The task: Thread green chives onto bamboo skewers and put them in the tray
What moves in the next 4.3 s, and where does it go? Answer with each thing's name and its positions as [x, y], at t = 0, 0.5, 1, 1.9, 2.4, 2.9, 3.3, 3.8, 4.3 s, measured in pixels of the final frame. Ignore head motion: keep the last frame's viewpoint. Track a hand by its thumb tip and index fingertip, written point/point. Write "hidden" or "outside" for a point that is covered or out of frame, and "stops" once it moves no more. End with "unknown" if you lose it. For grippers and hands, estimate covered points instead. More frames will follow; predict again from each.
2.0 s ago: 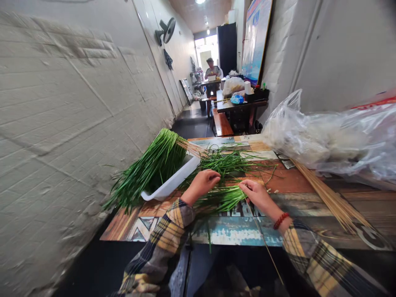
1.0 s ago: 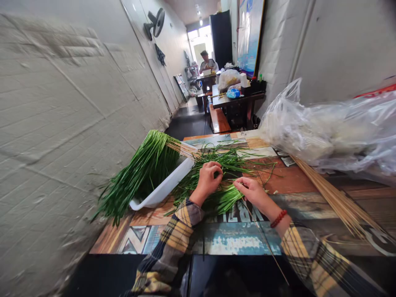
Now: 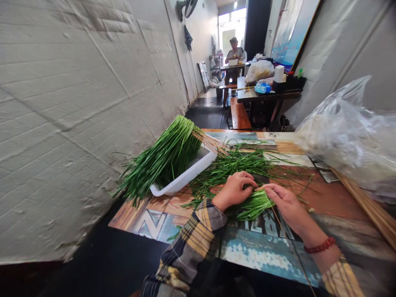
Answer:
bamboo skewer threaded with green chives: [258, 203] [259, 201] [259, 203] [258, 203] [258, 203] [259, 203] [260, 204] [256, 206] [259, 215]
left hand: [251, 187]/[258, 189] [255, 188]/[258, 192] [253, 182]/[256, 184] [259, 186]/[262, 189] [259, 186]/[263, 189] [259, 187]/[261, 191] [257, 191]/[262, 195] [234, 168]/[238, 167] [249, 185]/[257, 174]
right hand: [265, 189]/[258, 188] [267, 187]/[259, 188] [266, 192]/[261, 191] [265, 191]/[260, 190] [265, 191]/[260, 190] [265, 192]/[263, 180] [265, 191]/[266, 189] [262, 195]/[261, 195] [267, 208]/[265, 207]

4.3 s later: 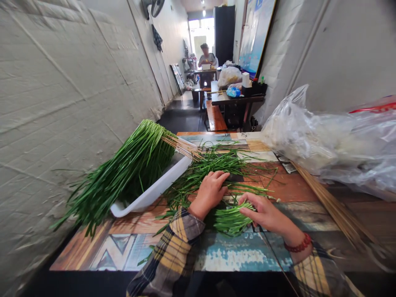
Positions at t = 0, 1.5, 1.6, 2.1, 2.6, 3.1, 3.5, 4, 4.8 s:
bamboo skewer threaded with green chives: [235, 218] [236, 206] stops
single green chive stalk: hidden [233, 186] [234, 188] [234, 189] [234, 190] [234, 190] [235, 190] [235, 191] [235, 194]
left hand: [226, 188]/[231, 176] [231, 188]/[231, 190] [233, 189]/[233, 191] [235, 189]/[236, 191] [236, 190]/[238, 193] [236, 190]/[237, 192] [237, 190]/[238, 193] [237, 192]/[238, 195] [238, 193]/[239, 197]
right hand: [241, 209]/[241, 208] [241, 197]/[238, 195] [242, 196]/[238, 194] [241, 195]/[238, 194] [241, 196]/[237, 193] [241, 196]/[237, 193] [241, 196]/[237, 193] [241, 196]/[237, 196] [240, 196]/[241, 191]

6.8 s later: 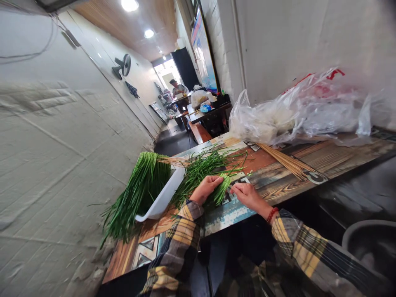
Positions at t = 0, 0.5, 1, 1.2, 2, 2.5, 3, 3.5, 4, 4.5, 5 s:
bamboo skewer threaded with green chives: [223, 187] [226, 186] [230, 178] [232, 178] [236, 196] stops
single green chive stalk: hidden hidden hidden hidden hidden hidden [222, 173] [215, 178] [210, 180] stops
left hand: [225, 179]/[227, 186] [230, 180]/[230, 187] [232, 189]/[228, 176] [227, 191]/[227, 171] [233, 205]/[235, 186] [228, 177]/[229, 171] [220, 177]/[222, 178] [216, 180]/[216, 184] [212, 184]/[210, 184] stops
right hand: [233, 188]/[231, 195] [233, 186]/[232, 195] [236, 180]/[234, 188] [237, 181]/[233, 188] [239, 184]/[240, 189] [245, 182]/[243, 187] [245, 182]/[244, 188] [245, 184]/[245, 188] stops

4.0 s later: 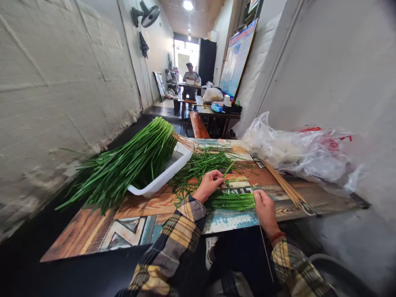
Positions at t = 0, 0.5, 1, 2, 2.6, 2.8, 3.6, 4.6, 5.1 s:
bamboo skewer threaded with green chives: [242, 201] [241, 201] [241, 201] [242, 204] [244, 204] [244, 204] [242, 201] [228, 180] [229, 182]
single green chive stalk: [223, 176] [221, 180] [223, 179] [225, 180] [225, 183] [226, 186] [226, 183] [212, 167] [217, 171]
left hand: [225, 180]/[222, 180] [222, 181]/[220, 180] [224, 181]/[222, 179] [227, 183]/[224, 181] [225, 187]/[225, 184] [226, 190]/[227, 186] [229, 186]/[227, 183] [217, 166]/[212, 171] [217, 168]/[215, 165]
right hand: [255, 192]/[251, 196] [255, 193]/[251, 196] [255, 192]/[251, 196] [254, 195]/[251, 195] [253, 192]/[250, 192] [252, 192]/[248, 190] [251, 190]/[246, 188] [234, 166]/[228, 167] [235, 168]/[229, 171]

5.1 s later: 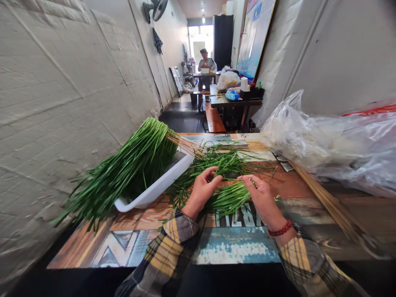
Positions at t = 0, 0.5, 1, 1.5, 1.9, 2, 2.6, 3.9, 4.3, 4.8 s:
bamboo skewer threaded with green chives: [236, 196] [237, 203] [236, 205] [235, 207] [235, 207] [235, 208] [235, 208] [235, 210] stops
single green chive stalk: [222, 179] [230, 187] [230, 188] [231, 187] [231, 187] [231, 187] [232, 187] [233, 189] hidden hidden
left hand: [221, 176]/[219, 171] [237, 187]/[240, 188] [235, 189]/[234, 193] [235, 187]/[235, 190] [236, 187]/[237, 189] [236, 188]/[237, 190] [236, 188]/[237, 191] [237, 189]/[237, 194] [238, 191]/[235, 197] [239, 195]/[237, 201]
right hand: [245, 179]/[238, 179] [243, 187]/[237, 187] [244, 189]/[239, 185] [242, 192]/[237, 189] [241, 193]/[235, 191] [240, 193]/[235, 191] [240, 194]/[235, 192] [240, 194]/[238, 198] [244, 193]/[240, 186] [243, 193]/[241, 193]

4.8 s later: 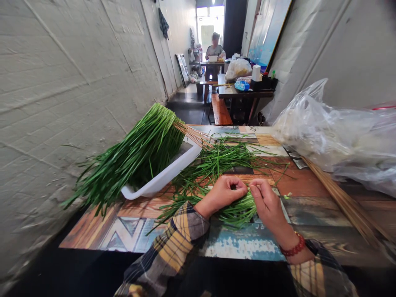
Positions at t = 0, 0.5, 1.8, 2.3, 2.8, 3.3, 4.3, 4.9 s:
bamboo skewer threaded with green chives: [243, 207] [241, 203] [246, 199] [245, 202] stops
left hand: [249, 190]/[247, 196] [220, 172]/[216, 169] [233, 182]/[237, 185] [247, 183]/[250, 180] [241, 178]/[242, 183] [248, 182]/[247, 184] stops

